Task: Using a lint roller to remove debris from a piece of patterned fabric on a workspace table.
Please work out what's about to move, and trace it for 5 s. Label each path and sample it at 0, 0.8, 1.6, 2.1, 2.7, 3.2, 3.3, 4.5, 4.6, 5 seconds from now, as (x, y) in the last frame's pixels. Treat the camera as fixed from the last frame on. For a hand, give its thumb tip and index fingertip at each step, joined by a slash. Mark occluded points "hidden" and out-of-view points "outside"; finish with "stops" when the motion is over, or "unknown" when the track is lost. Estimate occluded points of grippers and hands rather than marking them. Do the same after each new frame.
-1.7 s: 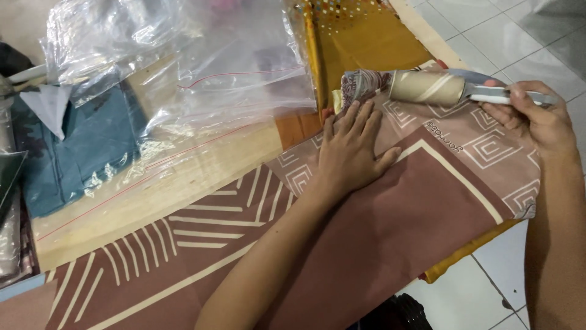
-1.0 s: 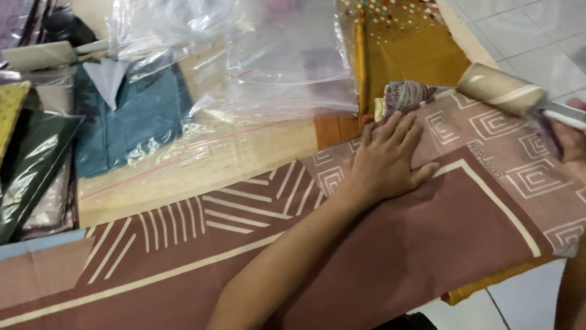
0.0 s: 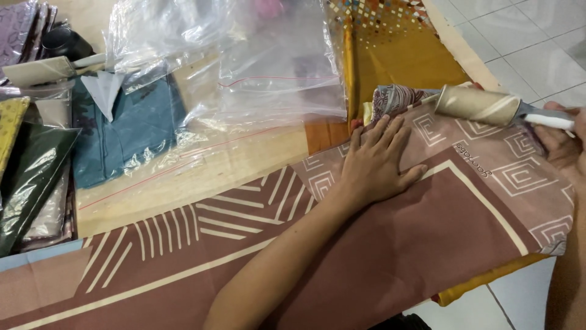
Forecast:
lint roller with grey and white handle: (505, 110) (505, 109) (508, 114) (517, 116) (527, 113) (522, 96) (517, 107) (496, 164) (492, 165) (516, 149)
right hand: (574, 112)/(566, 111) (576, 112)/(560, 110) (585, 116)/(565, 117) outside outside (585, 112)/outside outside/(584, 122) (533, 200)/(544, 176) (515, 206)/(529, 174) (534, 185)/(547, 174)

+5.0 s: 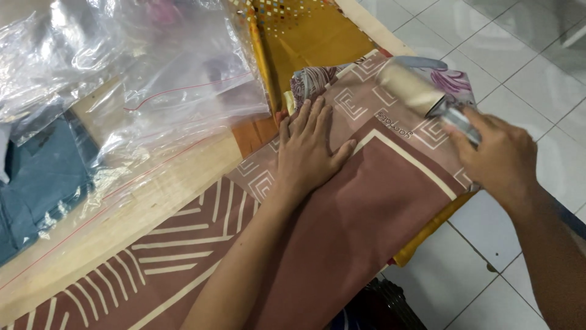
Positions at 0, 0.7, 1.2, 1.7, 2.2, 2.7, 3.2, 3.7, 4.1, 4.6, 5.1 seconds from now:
lint roller with grey and white handle: (430, 103) (429, 104) (396, 125) (382, 157) (418, 150) (468, 117) (461, 120) (452, 132) (420, 169) (459, 129) (491, 93)
left hand: (352, 142)/(329, 105) (352, 143)/(327, 104) (313, 122)/(317, 104) (322, 126)/(323, 107) stops
right hand: (451, 131)/(460, 119) (447, 134)/(459, 119) (418, 151)/(429, 134) (412, 183)/(419, 160) (448, 179)/(448, 159) (487, 154)/(497, 146) (478, 154)/(490, 145) (475, 161)/(486, 148) (455, 192)/(458, 173) (485, 160)/(489, 152) (503, 124)/(519, 135)

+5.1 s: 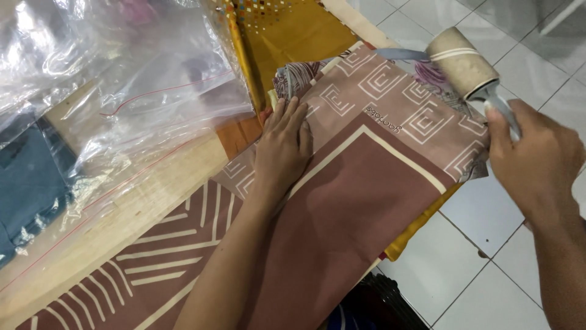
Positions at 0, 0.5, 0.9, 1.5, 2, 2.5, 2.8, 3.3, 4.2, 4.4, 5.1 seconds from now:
lint roller with grey and white handle: (476, 82) (438, 107) (397, 118) (388, 112) (393, 96) (421, 69) (408, 154) (442, 151) (442, 176) (482, 141) (495, 131)
left hand: (305, 124)/(306, 103) (306, 124)/(305, 102) (306, 123)/(305, 102) (307, 123)/(306, 102) (305, 123)/(306, 102) (306, 123)/(305, 102) (334, 129)/(334, 114) (352, 154)/(353, 127) (344, 155)/(349, 127) stops
right hand: (489, 113)/(504, 123) (457, 133)/(469, 125) (426, 138)/(434, 117) (417, 129)/(421, 115) (422, 118)/(427, 103) (439, 89)/(450, 95) (438, 173)/(451, 184) (470, 168)/(489, 196) (474, 199)/(488, 218) (506, 165)/(527, 185) (516, 160)/(537, 182)

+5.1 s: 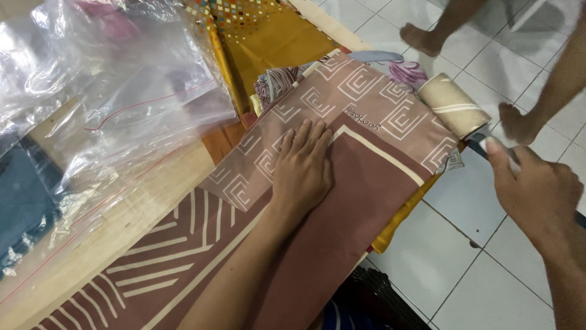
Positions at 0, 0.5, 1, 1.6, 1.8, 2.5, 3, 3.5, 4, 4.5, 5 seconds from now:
lint roller with grey and white handle: (469, 124) (442, 147) (413, 194) (422, 188) (458, 140) (456, 150) (450, 163) (447, 149) (400, 213) (456, 146) (410, 170)
left hand: (326, 155)/(330, 130) (326, 156)/(330, 129) (326, 158)/(331, 129) (323, 155)/(330, 129) (326, 155)/(330, 129) (327, 156)/(330, 130) (324, 156)/(330, 130) (325, 157)/(330, 130) (325, 156)/(329, 127) (319, 151)/(327, 123) (297, 142)/(308, 126)
right hand: (490, 150)/(511, 169) (471, 165)/(482, 190) (448, 213)/(460, 223) (458, 212)/(471, 213) (481, 163)/(495, 178) (475, 175)/(489, 200) (478, 200)/(482, 212) (471, 172)/(480, 189) (436, 239)/(447, 240) (477, 180)/(494, 197) (442, 198)/(449, 198)

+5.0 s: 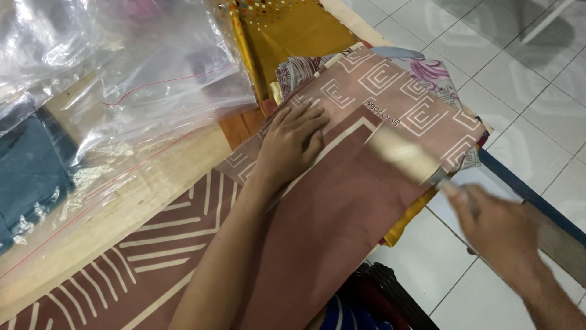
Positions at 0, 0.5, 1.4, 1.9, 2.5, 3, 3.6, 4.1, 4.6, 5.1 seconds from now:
lint roller with grey and white handle: (426, 170) (400, 132) (417, 93) (362, 102) (372, 98) (371, 97) (369, 94) (376, 87) (383, 82) (384, 79)
left hand: (318, 133)/(330, 118) (319, 134)/(329, 118) (319, 134)/(328, 117) (319, 132)/(326, 121) (319, 132)/(325, 120) (318, 132)/(324, 120) (319, 132)/(324, 122) (320, 132)/(315, 110) stops
right hand: (457, 199)/(463, 200) (427, 153)/(447, 158) (429, 120)/(451, 121) (390, 126)/(399, 111) (404, 117)/(411, 106) (401, 115)/(408, 105) (403, 119)/(410, 105) (408, 116)/(415, 106) (413, 116)/(415, 107) (414, 110)/(417, 102)

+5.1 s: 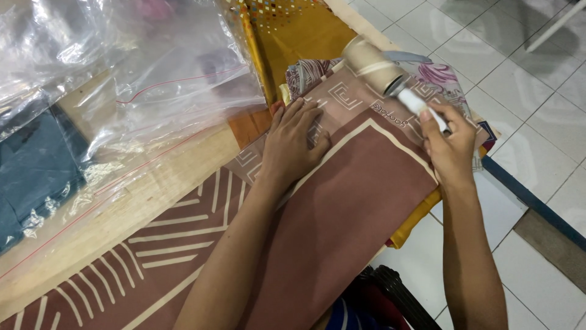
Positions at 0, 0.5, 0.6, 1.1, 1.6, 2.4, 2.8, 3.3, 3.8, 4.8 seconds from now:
lint roller with grey and white handle: (393, 82) (433, 76) (430, 103) (408, 160) (389, 217) (498, 119) (417, 193) (460, 147) (425, 178) (434, 168)
left hand: (327, 134)/(323, 110) (314, 121)/(322, 103) (308, 116)/(315, 100) (304, 118)/(310, 106) (313, 122)/(314, 107) stops
right hand: (423, 113)/(425, 106) (462, 122)/(461, 114) (473, 150)/(466, 143) (453, 197)/(444, 193) (449, 251)/(435, 232) (528, 161)/(525, 158) (473, 233)/(465, 210) (485, 180)/(485, 205) (450, 223)/(463, 237) (469, 205)/(473, 218)

